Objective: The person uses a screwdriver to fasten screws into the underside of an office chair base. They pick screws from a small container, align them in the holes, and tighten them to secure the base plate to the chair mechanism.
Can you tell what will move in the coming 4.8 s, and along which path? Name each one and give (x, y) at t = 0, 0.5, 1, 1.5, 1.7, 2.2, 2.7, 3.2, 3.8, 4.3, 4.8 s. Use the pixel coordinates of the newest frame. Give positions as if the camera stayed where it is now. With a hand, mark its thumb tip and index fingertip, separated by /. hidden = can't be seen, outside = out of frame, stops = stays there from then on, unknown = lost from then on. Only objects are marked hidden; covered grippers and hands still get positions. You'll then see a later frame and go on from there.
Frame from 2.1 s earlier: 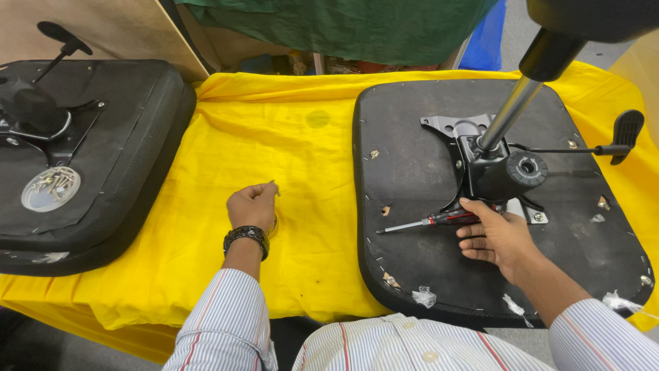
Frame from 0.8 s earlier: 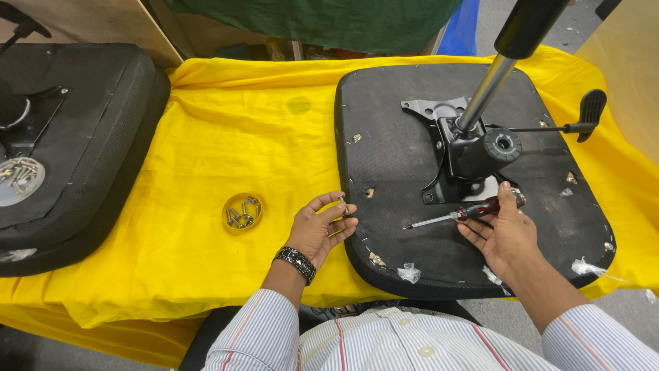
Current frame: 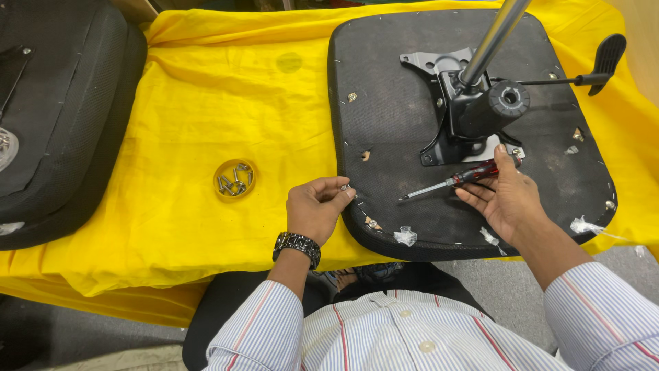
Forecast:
red and black screwdriver: (461, 178) (456, 181) (450, 180) (449, 182) (450, 182) (450, 183) (448, 183) (448, 182) (432, 111) (394, 111) (385, 115)
silver screw: (345, 188) (360, 156) (366, 157) (364, 154) (365, 151) (366, 156) stops
left hand: (350, 193)/(345, 183) (363, 157)/(359, 148) (369, 161)/(366, 149) (369, 159)/(367, 143) (364, 157)/(364, 137) (367, 160)/(368, 129) (367, 160)/(362, 134) (369, 162)/(361, 135) (366, 164)/(346, 131) stops
right hand: (499, 148)/(481, 168) (494, 149)/(478, 171) (483, 147)/(472, 171) (480, 148)/(469, 174) (481, 149)/(470, 174) (478, 151)/(469, 174) (478, 149)/(469, 174) (477, 148)/(468, 173) (438, 99)/(473, 68) (395, 108)/(422, 64) (385, 116)/(407, 72)

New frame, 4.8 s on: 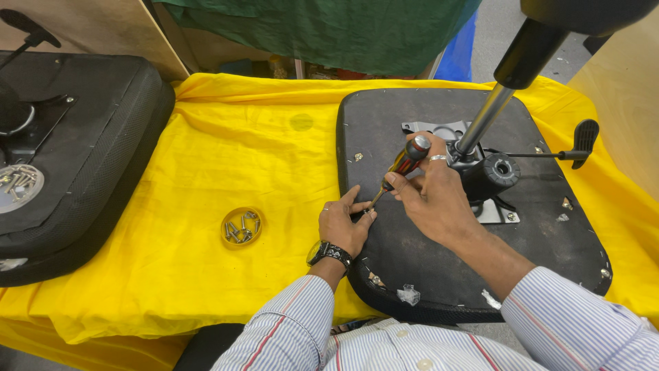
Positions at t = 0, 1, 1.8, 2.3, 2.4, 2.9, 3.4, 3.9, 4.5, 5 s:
red and black screwdriver: (394, 176) (384, 177) (381, 175) (384, 173) (382, 172) (378, 177) (380, 171) (378, 176) (418, 194) (424, 203)
left hand: (373, 214)/(355, 186) (377, 215)/(366, 206) (377, 219)/(367, 206) (375, 218)/(367, 205) (375, 218)/(367, 205) (375, 216)/(367, 205) (374, 218)/(366, 207) (374, 217)/(367, 206) (369, 217)/(364, 212) (375, 229)/(358, 205)
right hand: (394, 177)/(415, 142) (378, 180)/(394, 134) (379, 181)/(394, 139) (386, 170)/(404, 129) (383, 169)/(402, 129) (371, 180)/(389, 141) (377, 170)/(395, 127) (374, 170)/(392, 134) (415, 175)/(440, 142) (421, 184)/(448, 151)

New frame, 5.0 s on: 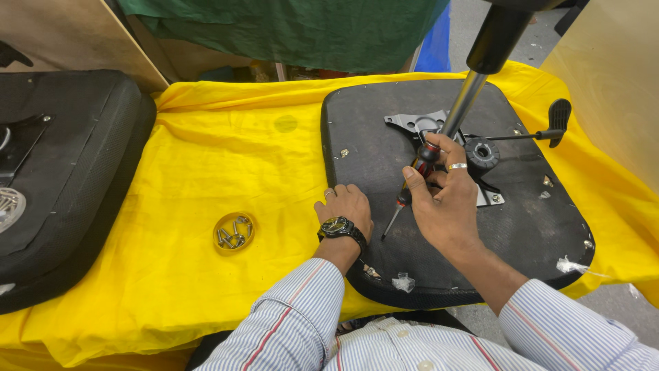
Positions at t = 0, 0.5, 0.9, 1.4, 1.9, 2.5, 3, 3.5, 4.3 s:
red and black screwdriver: (410, 190) (413, 190) (414, 193) (394, 201) (378, 222) (377, 221) (381, 224) (381, 222) (380, 215)
silver screw: hidden hidden hidden (340, 207) (345, 208) (342, 211) (325, 218) (237, 217) hidden
left hand: (366, 221)/(348, 198) (367, 213)/(351, 204) (367, 205)/(349, 204) (331, 202)/(330, 217) (340, 207)/(337, 218) (334, 208)/(335, 222) (316, 208)/(317, 230) (233, 218)/(225, 225) (244, 223)/(237, 222)
right hand: (406, 171)/(429, 137) (410, 170)/(433, 138) (418, 169)/(439, 140) (379, 210)/(381, 185) (362, 229)/(362, 211) (360, 225)/(367, 216) (365, 228)/(371, 219) (367, 228)/(373, 219) (365, 222)/(370, 215)

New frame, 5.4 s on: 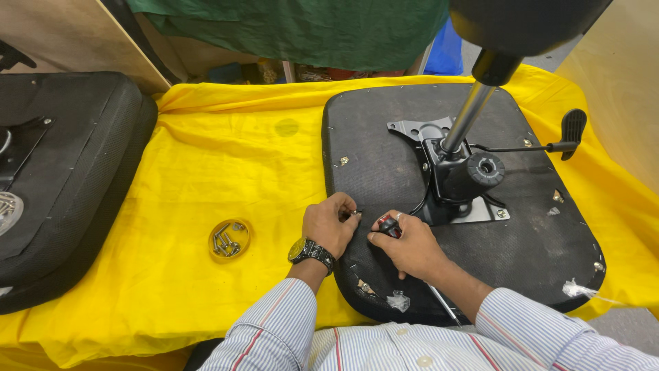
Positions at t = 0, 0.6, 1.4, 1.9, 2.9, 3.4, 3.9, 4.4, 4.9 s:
red and black screwdriver: (419, 270) (420, 268) (375, 175) (374, 178) (356, 178) (359, 178) (359, 182) (361, 183) (353, 182)
right hand: (370, 237)/(375, 236) (378, 231)/(382, 227) (369, 167)/(388, 130) (366, 172)/(380, 133) (353, 166)/(356, 132) (358, 169)/(364, 132) (354, 183)/(365, 149) (355, 180)/(371, 149) (351, 179)/(358, 150)

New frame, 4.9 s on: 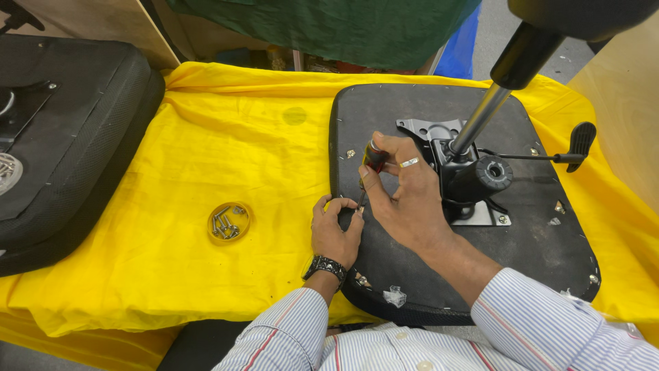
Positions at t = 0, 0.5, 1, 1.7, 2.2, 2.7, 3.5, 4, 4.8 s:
left hand: (360, 215)/(353, 205) (360, 215)/(353, 207) (361, 216)/(354, 207) (362, 216)/(357, 208) (357, 218)/(354, 205) (359, 228)/(356, 208) (364, 237)/(364, 209) stops
right hand: (365, 170)/(376, 141) (364, 168)/(374, 135) (358, 169)/(370, 140) (365, 171)/(374, 140) (369, 171)/(380, 136) (361, 180)/(368, 142) (356, 174)/(372, 143) (362, 167)/(380, 134) (371, 155)/(384, 123)

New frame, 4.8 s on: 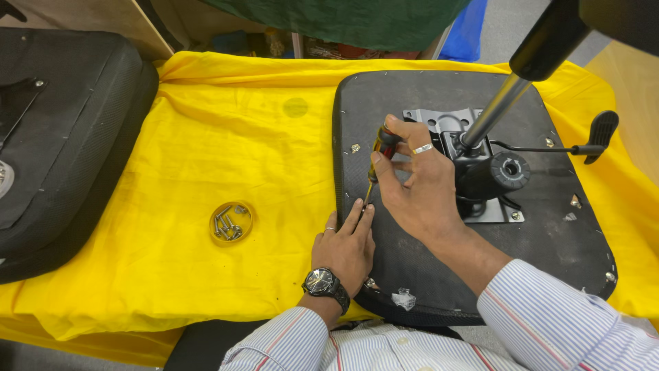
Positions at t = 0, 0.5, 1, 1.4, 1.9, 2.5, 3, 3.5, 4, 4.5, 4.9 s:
red and black screwdriver: (377, 167) (369, 161) (377, 164) (383, 162) (383, 171) (388, 176) (380, 177) (373, 176) (366, 171) stops
right hand: (377, 156)/(391, 121) (361, 144)/(372, 111) (373, 151)/(389, 118) (382, 146)/(401, 110) (384, 164)/(404, 126) (387, 167)/(413, 130) (378, 173)/(396, 137) (368, 176)/(383, 139) (363, 170)/(373, 133) (360, 168)/(366, 128) (368, 169)/(377, 128)

